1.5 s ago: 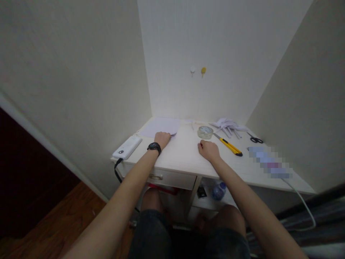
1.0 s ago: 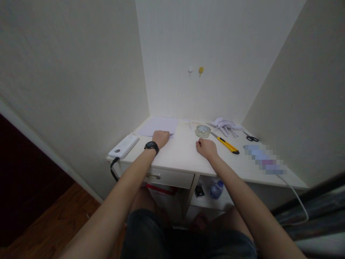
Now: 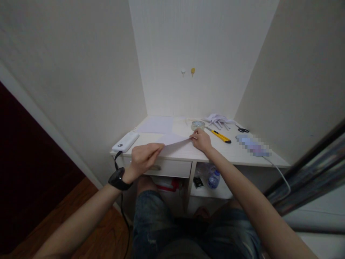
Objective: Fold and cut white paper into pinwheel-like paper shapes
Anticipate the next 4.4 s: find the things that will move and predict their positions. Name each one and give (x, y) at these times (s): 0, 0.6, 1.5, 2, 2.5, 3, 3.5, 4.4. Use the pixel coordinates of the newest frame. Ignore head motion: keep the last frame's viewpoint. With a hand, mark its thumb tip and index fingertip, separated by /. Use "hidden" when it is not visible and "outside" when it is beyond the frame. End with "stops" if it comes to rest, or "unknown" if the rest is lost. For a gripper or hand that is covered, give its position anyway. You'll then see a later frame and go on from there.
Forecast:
white paper sheet: (174, 140) (178, 146) (191, 149) (191, 143) (185, 142) (188, 142) (191, 140) (195, 139)
left hand: (160, 150)/(164, 149) (150, 116)/(151, 121) unknown
right hand: (192, 138)/(190, 138) (206, 140)/(203, 137) (212, 146)/(216, 144) (217, 141)/(220, 139) (207, 142)/(205, 139) (205, 138)/(206, 134) (203, 136)/(201, 132) (205, 143)/(202, 136)

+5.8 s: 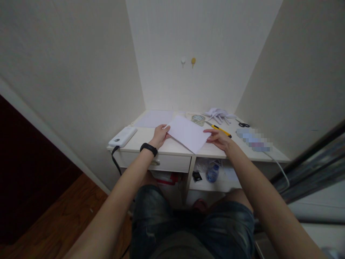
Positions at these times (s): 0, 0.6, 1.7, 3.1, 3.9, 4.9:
white paper sheet: (188, 133) (186, 148) (186, 150) stops
left hand: (171, 126)/(169, 127) (178, 131)/(177, 130) stops
right hand: (209, 140)/(205, 132) (195, 128)/(194, 127) (191, 132)/(192, 130) stops

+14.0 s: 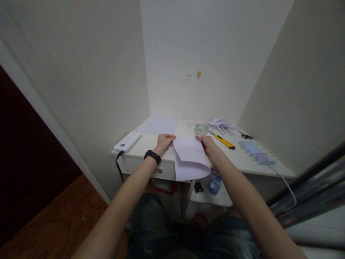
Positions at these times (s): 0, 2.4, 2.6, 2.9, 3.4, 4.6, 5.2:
white paper sheet: (191, 156) (190, 152) (191, 151) (195, 155) (197, 153) (190, 148) (191, 149)
left hand: (176, 138)/(176, 138) (174, 135)/(172, 137) (174, 136)/(173, 137) (176, 131)/(177, 137) (192, 133)/(189, 134) (186, 131)/(181, 133) (187, 133)/(181, 134)

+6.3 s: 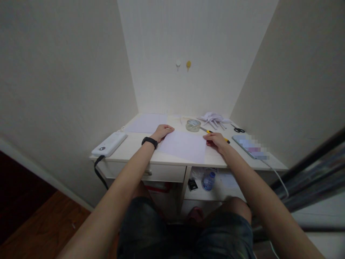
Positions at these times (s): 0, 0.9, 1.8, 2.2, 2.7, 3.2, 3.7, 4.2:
white paper sheet: (184, 145) (194, 120) (189, 136) (182, 146) (178, 153) (179, 147) (183, 145) (190, 147)
left hand: (175, 131)/(173, 130) (188, 125)/(187, 125) (184, 129)/(182, 135) (179, 139)/(172, 144) (174, 141)/(170, 143) (182, 166)/(185, 161) (174, 147)/(178, 148) (178, 119)/(178, 119)
right hand: (203, 139)/(204, 138) (203, 133)/(205, 130) (200, 137)/(200, 136) (198, 140)/(201, 134) (186, 151)/(185, 144) (188, 149)/(188, 143) (193, 152)/(191, 145) (206, 125)/(206, 125)

